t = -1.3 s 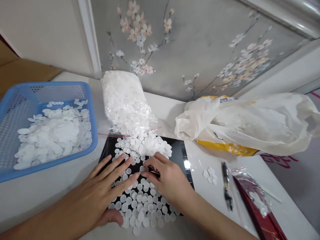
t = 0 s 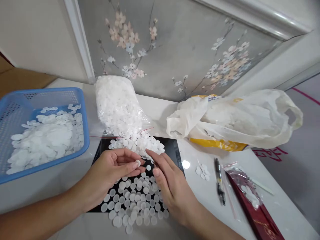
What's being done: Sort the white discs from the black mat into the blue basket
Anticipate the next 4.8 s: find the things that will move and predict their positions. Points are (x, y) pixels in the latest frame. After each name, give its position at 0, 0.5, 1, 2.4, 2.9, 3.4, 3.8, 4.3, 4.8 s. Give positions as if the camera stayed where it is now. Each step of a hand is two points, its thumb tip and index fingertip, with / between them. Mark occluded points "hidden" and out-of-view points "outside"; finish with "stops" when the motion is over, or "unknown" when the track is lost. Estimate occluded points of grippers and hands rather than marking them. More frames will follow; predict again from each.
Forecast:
red-handled metal thread snips: (153, 162) (144, 168) (144, 173) (162, 194) (156, 216) (147, 188) (159, 214) (173, 189) (168, 189)
bunch of white plastic discs: (136, 201) (136, 201) (136, 201) (136, 201) (136, 201) (136, 201) (137, 203) (150, 191) (152, 189)
small white plastic disc: (138, 163) (139, 168) (139, 173) (151, 195) hidden hidden hidden hidden hidden
left hand: (142, 160)/(140, 160) (143, 166)/(145, 156) (141, 173)/(144, 150) (145, 194)/(144, 202) (118, 222)/(111, 234) (95, 211)/(107, 188) (131, 204)/(143, 173) (140, 185)/(151, 160) (137, 202)/(150, 173)
right hand: (155, 167)/(148, 152) (151, 174)/(141, 159) (150, 174)/(139, 163) (137, 208)/(155, 200) (144, 210)/(141, 217) (153, 178)/(136, 165) (160, 193)/(142, 181) (179, 179)/(158, 166) (173, 176)/(154, 164)

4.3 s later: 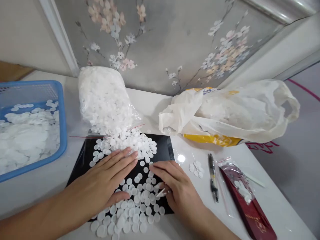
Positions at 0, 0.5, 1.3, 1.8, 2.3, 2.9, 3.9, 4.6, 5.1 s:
red-handled metal thread snips: (163, 193) (157, 193) (172, 180) (155, 202) (169, 184) (151, 201) (155, 199) (146, 212) (149, 225)
bunch of white plastic discs: (133, 203) (135, 202) (135, 203) (133, 203) (132, 202) (123, 208) (129, 209) (119, 211) (118, 210)
left hand: (128, 190)/(139, 163) (124, 210)/(138, 177) (124, 200)/(135, 171) (120, 232)/(131, 192) (118, 212)/(133, 172) (111, 198)/(122, 164) (113, 235)/(131, 187) (97, 235)/(118, 189) (104, 221)/(120, 180)
right hand: (170, 181)/(147, 168) (163, 178)/(144, 166) (173, 173)/(152, 160) (159, 183)/(139, 173) (175, 179)/(152, 164) (157, 183)/(134, 170) (163, 182)/(142, 171) (151, 187)/(132, 179) (146, 196)/(130, 189)

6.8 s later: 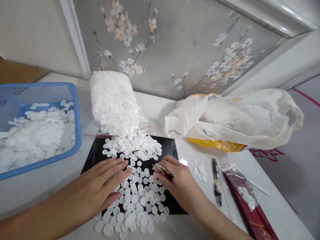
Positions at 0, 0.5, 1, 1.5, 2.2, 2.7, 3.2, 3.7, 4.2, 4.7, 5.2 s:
red-handled metal thread snips: (163, 171) (152, 161) (166, 164) (161, 166) (176, 176) (164, 171) (182, 169) (177, 174) (187, 179) (185, 176) (178, 183)
bunch of white plastic discs: (138, 201) (138, 199) (139, 197) (142, 199) (142, 210) stops
small white plastic disc: hidden hidden hidden hidden (152, 174) (157, 171) (162, 168) (160, 166) (164, 180) (164, 170) (166, 175)
left hand: (121, 188)/(133, 172) (116, 189)/(133, 170) (127, 191)/(138, 166) (129, 210)/(142, 176) (146, 179)/(149, 172) (144, 172)/(152, 170) (153, 161)/(158, 162) (150, 182)/(149, 183) (158, 180)/(161, 193) (168, 168)/(165, 167) (172, 175)/(167, 177)
right hand: (158, 170)/(154, 172) (151, 160)/(145, 162) (162, 161)/(153, 159) (160, 162)/(156, 167) (158, 172)/(162, 178) (154, 170)/(151, 170) (167, 166)/(165, 170) (165, 169)/(164, 174) (165, 186)/(167, 187) (182, 178)/(169, 161) (179, 183)/(168, 167)

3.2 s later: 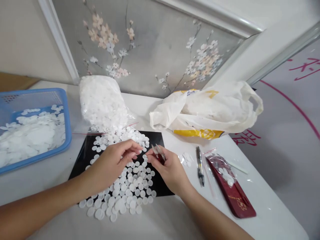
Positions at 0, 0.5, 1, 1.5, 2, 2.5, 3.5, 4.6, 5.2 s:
red-handled metal thread snips: (159, 155) (157, 161) (160, 160) (156, 158) (150, 163) (149, 164) (149, 165) hidden (167, 152)
bunch of white plastic discs: (125, 192) (125, 192) (125, 192) (125, 192) (125, 192) (125, 192) (125, 192) (128, 188) (128, 184)
small white plastic disc: (145, 157) (145, 157) (145, 165) (144, 157) (145, 160) (145, 162) (144, 165) hidden hidden
left hand: (135, 151)/(141, 152) (137, 172)/(136, 173) (140, 166)/(142, 177) (146, 154)/(146, 155) (149, 159)/(147, 162) (150, 161)/(150, 166) (150, 165)/(149, 167) (119, 184)/(123, 178) (125, 182)/(128, 159)
right hand: (150, 155)/(148, 159) (149, 159)/(148, 163) (143, 168)/(148, 171) (158, 161)/(149, 149) (156, 166)/(146, 153) (155, 166)/(145, 154) (155, 167)/(145, 157) (152, 154)/(149, 153) (144, 166)/(135, 164)

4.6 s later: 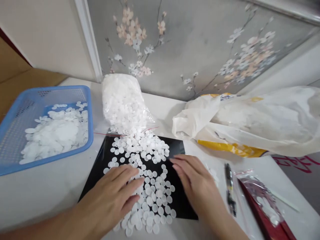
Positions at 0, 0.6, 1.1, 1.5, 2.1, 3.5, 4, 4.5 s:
bunch of white plastic discs: (149, 200) (149, 195) (154, 195) (157, 193) (153, 196) (154, 194) (157, 198) (148, 188)
left hand: (138, 192)/(142, 185) (144, 190)/(148, 165) (147, 199)/(152, 170) (153, 198)/(159, 168) (151, 188)/(151, 167) (154, 198)/(156, 170) (159, 191)/(160, 169) (154, 193)/(156, 195)
right hand: (176, 164)/(171, 162) (166, 177)/(156, 172) (175, 167)/(162, 160) (175, 165)/(166, 163) (163, 170)/(156, 168) (180, 164)/(166, 167) (170, 162)/(167, 165) (157, 194)/(162, 203)

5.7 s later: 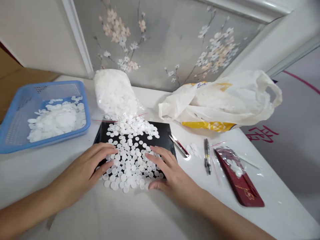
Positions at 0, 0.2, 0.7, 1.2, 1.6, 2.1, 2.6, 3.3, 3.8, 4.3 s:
red-handled metal thread snips: (180, 147) (180, 147) (180, 147) (180, 147) (180, 147) (175, 141) (179, 145) (184, 150) stops
bunch of white plastic discs: (131, 168) (127, 168) (126, 171) (137, 170) (137, 170) (137, 170) (133, 167) (118, 165) (130, 168) (124, 169)
small white plastic disc: hidden hidden hidden (131, 155) (139, 162) (138, 160) hidden hidden hidden hidden
left hand: (113, 161)/(118, 152) (106, 173)/(112, 157) (110, 172)/(120, 165) (121, 167)/(125, 155) (144, 161)/(141, 153) (143, 159)/(142, 159) (122, 163)/(121, 170) (103, 178)/(111, 162) (110, 170)/(113, 173) (117, 163)/(120, 165)
right hand: (147, 184)/(145, 156) (141, 194)/(141, 158) (138, 161)/(137, 164) (139, 161)/(136, 165) (148, 147)/(149, 156) (173, 145)/(172, 141) (153, 150)/(152, 149) (112, 178)/(112, 162) (149, 153)/(140, 152) (120, 183)/(121, 153)

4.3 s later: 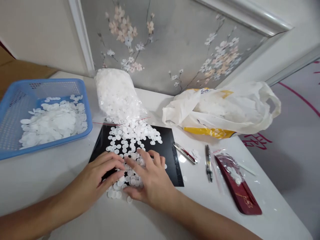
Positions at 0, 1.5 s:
bunch of white plastic discs: (129, 177) outside
left hand: (122, 171)/(125, 173) outside/(2, 91)
right hand: (124, 191)/(125, 159) (49, 97)/(18, 93)

